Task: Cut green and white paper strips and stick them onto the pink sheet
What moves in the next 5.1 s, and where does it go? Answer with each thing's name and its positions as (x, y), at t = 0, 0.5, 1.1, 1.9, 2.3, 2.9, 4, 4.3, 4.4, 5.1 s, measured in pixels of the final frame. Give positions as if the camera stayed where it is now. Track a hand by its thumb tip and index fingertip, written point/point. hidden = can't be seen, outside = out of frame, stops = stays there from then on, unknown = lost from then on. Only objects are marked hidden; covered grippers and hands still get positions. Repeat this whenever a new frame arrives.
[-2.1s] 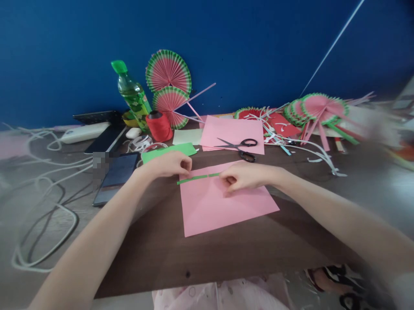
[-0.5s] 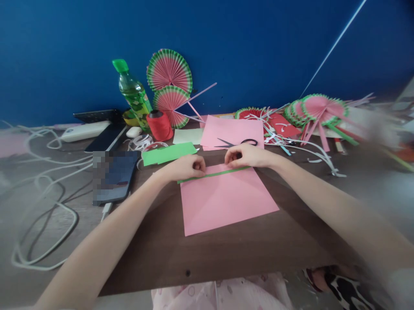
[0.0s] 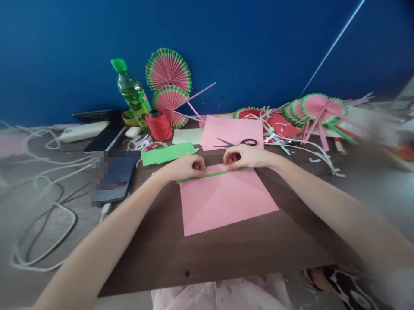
wide green paper piece: (168, 153) (168, 153) (168, 153) (168, 153) (168, 153) (173, 151) (179, 137) (208, 127) (208, 127) (201, 124)
white tape roll: (155, 147) (155, 147) (155, 147) (155, 147) (155, 147) hidden hidden (160, 150) (160, 150) (190, 138)
left hand: (203, 175)/(202, 174) (203, 175)/(202, 174) (192, 174)/(192, 172) (189, 177)/(188, 177) (187, 174)/(188, 175) (172, 155)/(171, 143) (173, 134)/(175, 132) unknown
right hand: (227, 171)/(226, 165) (227, 171)/(226, 165) (227, 169)/(225, 166) (226, 168)/(226, 166) (226, 168)/(226, 166) (227, 158)/(226, 161) (197, 129)/(198, 133) (225, 125)/(225, 123) (226, 126)/(227, 121) (202, 137)/(190, 132)

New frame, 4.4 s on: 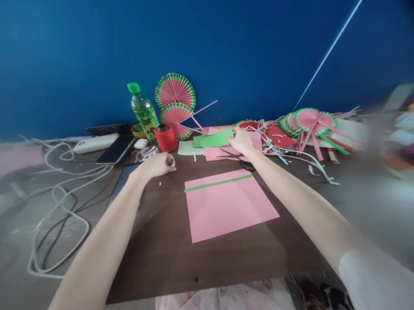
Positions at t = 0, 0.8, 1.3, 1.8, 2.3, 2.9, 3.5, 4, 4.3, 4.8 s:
white tape roll: (169, 161) (199, 152) (201, 153) (202, 153) (201, 157) (201, 154) (204, 163) (200, 159) (194, 159) (194, 154)
left hand: (174, 169)/(170, 168) (206, 157)/(203, 147) (211, 160)/(203, 145) (212, 161)/(208, 153) (211, 157)/(208, 151) (204, 151)/(203, 155) (205, 152)/(204, 153) (204, 155)/(200, 150) (200, 156)/(197, 149) (197, 156)/(197, 150)
right hand: (228, 138)/(229, 133) (208, 150)/(198, 146) (205, 154)/(202, 150) (206, 153)/(208, 154) (208, 151)/(206, 143) (206, 153)/(207, 155) (205, 152)/(208, 154) (231, 152)/(226, 152) (251, 164)/(242, 152) (250, 156)/(239, 153)

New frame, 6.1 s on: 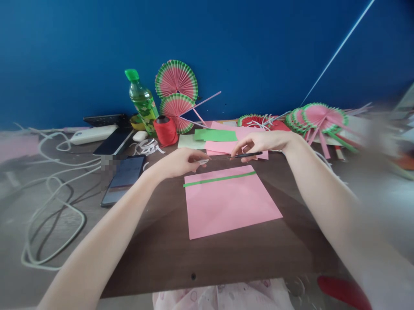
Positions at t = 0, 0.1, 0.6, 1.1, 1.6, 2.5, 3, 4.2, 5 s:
white tape roll: (200, 161) (200, 161) (200, 161) (201, 162) (197, 155) (203, 149) (202, 150) (193, 143) (202, 148)
black-handled scissors: (243, 156) (243, 156) (242, 155) (242, 156) (252, 141) (247, 143) stops
left hand: (201, 165)/(210, 160) (201, 165)/(210, 160) (202, 165)/(209, 161) (206, 166)/(210, 162) (199, 161)/(205, 154) (210, 152)/(205, 144) (202, 144)/(200, 145) (197, 141)/(199, 138) (206, 152)/(207, 136)
right hand: (241, 163)/(231, 161) (240, 163)/(231, 161) (240, 163)/(229, 161) (241, 163)/(231, 160) (251, 146)/(243, 144) (205, 146)/(207, 146) (206, 148)/(208, 151) (203, 153)/(204, 156) (204, 148)/(208, 149)

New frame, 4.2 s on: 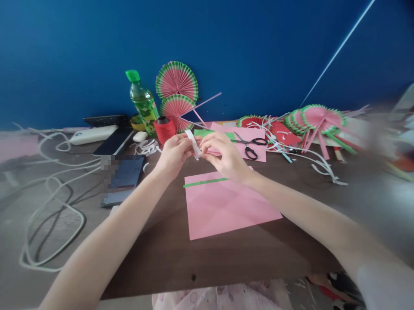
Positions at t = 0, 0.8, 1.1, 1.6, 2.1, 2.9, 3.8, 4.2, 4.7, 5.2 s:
white tape roll: (193, 144) (202, 148) (198, 146) (202, 147) (198, 149) (200, 151) (200, 147) (188, 145) (176, 165) (175, 158)
short white tape strip: hidden hidden hidden hidden hidden hidden (209, 143) (217, 154) (202, 159) (201, 158)
left hand: (198, 141)/(200, 138) (207, 153)/(208, 137) (203, 149)/(204, 137) (208, 154)/(208, 135) (199, 148)/(193, 133) (201, 150)/(202, 135) (201, 149)/(209, 136) (192, 145)/(200, 133) (191, 159)/(192, 160) (194, 167)/(192, 173)
right hand: (204, 153)/(205, 157) (205, 149)/(209, 149) (204, 154)/(208, 154) (205, 147)/(210, 146) (202, 151)/(209, 151) (205, 146)/(214, 131) (215, 134)/(219, 127) (214, 138)/(218, 133) (208, 141)/(216, 141) (208, 149)/(216, 148)

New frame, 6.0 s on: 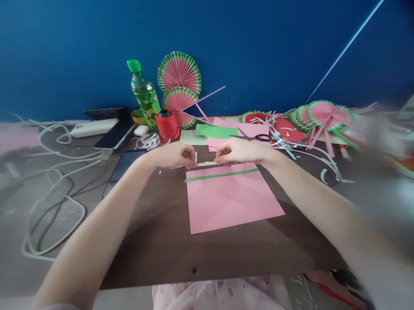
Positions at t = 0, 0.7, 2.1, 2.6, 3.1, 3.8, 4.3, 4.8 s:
short white tape strip: (206, 164) (206, 175) stops
left hand: (196, 166)/(195, 167) (195, 176)/(193, 179) (196, 178)/(192, 179) stops
right hand: (215, 164)/(220, 166) (214, 173)/(221, 172) (213, 175)/(221, 174) (213, 176)/(221, 175) (213, 176)/(221, 175) (213, 177)/(221, 175) (213, 178)/(225, 173) (212, 177)/(226, 172)

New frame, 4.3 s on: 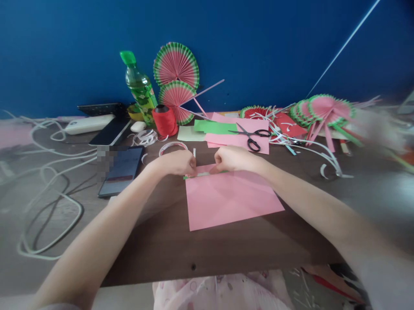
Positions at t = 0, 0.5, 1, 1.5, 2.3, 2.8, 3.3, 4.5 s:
left hand: (195, 176)/(190, 176) (195, 175)/(191, 177) (196, 176)/(190, 177) (194, 174)/(190, 177) (195, 177)/(190, 178) (195, 177)/(188, 177) (188, 178)/(181, 177) (181, 159)/(186, 161)
right hand: (211, 174)/(223, 170) (210, 174)/(224, 168) (218, 171)/(229, 168) (218, 172)/(229, 168) (216, 173)/(229, 167) (216, 173)/(229, 167) (218, 172)/(229, 167) (208, 170)/(209, 166)

